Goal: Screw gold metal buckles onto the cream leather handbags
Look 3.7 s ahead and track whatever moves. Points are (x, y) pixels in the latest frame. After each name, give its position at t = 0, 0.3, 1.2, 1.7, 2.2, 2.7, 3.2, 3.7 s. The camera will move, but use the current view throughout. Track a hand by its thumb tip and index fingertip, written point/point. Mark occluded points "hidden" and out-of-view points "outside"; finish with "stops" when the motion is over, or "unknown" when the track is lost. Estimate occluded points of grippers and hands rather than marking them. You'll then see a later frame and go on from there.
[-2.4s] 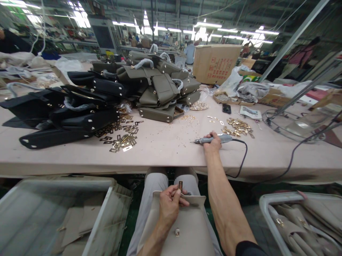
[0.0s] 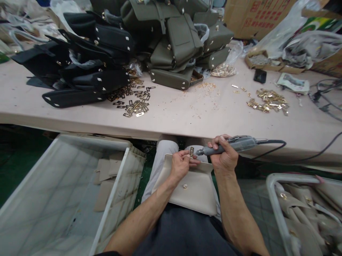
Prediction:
grey electric screwdriver: (227, 146) (226, 148) (206, 146) (220, 146) (251, 122) (239, 121) stops
left hand: (192, 154)/(194, 153) (192, 154)/(194, 153) (194, 159)/(196, 160) (192, 157)/(193, 155) (194, 156)/(193, 158) (195, 153)/(192, 152) stops
right hand: (220, 139)/(226, 139) (216, 141)/(222, 141) (188, 156)/(191, 152) (202, 144)/(206, 144) (247, 115)/(251, 117) (238, 117)/(251, 119) (240, 119)/(253, 119) (240, 120)/(253, 119)

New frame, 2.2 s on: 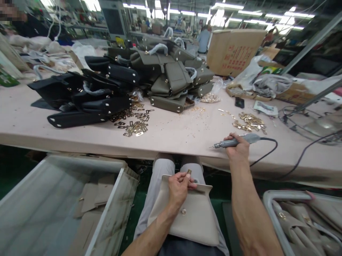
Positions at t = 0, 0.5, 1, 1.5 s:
grey electric screwdriver: (237, 141) (228, 139) stops
cream leather handbag: (185, 212) (187, 208) (189, 205) (190, 206)
left hand: (191, 173)/(190, 175) (192, 171)/(189, 169) stops

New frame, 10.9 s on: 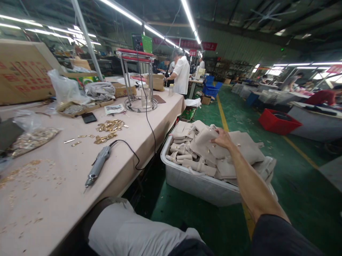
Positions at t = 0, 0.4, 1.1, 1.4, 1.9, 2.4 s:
cream leather handbag: (206, 142) (193, 142) outside outside outside outside
right hand: (210, 141)/(214, 133) (197, 139)/(202, 131) outside outside/(97, 226) outside outside

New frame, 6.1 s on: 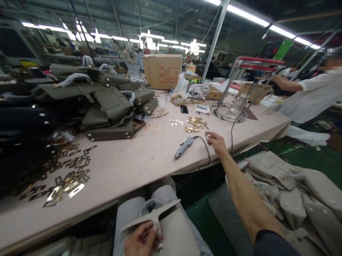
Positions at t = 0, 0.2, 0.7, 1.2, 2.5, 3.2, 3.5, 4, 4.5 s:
cream leather handbag: hidden (170, 235) outside outside outside outside outside outside outside
gold metal buckle: (206, 133) (192, 160) (158, 222) (157, 225) (157, 226) (155, 230) (154, 233) (157, 232) (147, 232)
right hand: (207, 139)/(206, 133) (191, 164)/(191, 157) (159, 218)/(159, 211) (158, 218)/(158, 214) (156, 223)/(158, 217) (153, 226)/(155, 223) (156, 228)/(154, 226) (163, 237)/(151, 238) (152, 228)/(152, 229)

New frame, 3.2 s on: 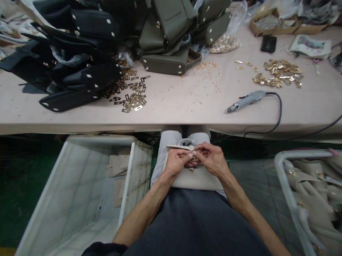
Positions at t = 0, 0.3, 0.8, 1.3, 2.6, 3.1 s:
gold metal buckle: (194, 155) (193, 157) (196, 157) (189, 153) (198, 148) (197, 148)
left hand: (196, 155)/(195, 155) (197, 154)/(193, 156) (196, 154)/(195, 156) (194, 154)/(198, 148) (202, 149)/(201, 147) (207, 152)/(200, 150)
right hand: (194, 153)/(194, 151) (196, 154)/(194, 153) (200, 162)/(193, 158) (195, 153)/(194, 153) (200, 144)/(200, 144) (200, 145)/(200, 145)

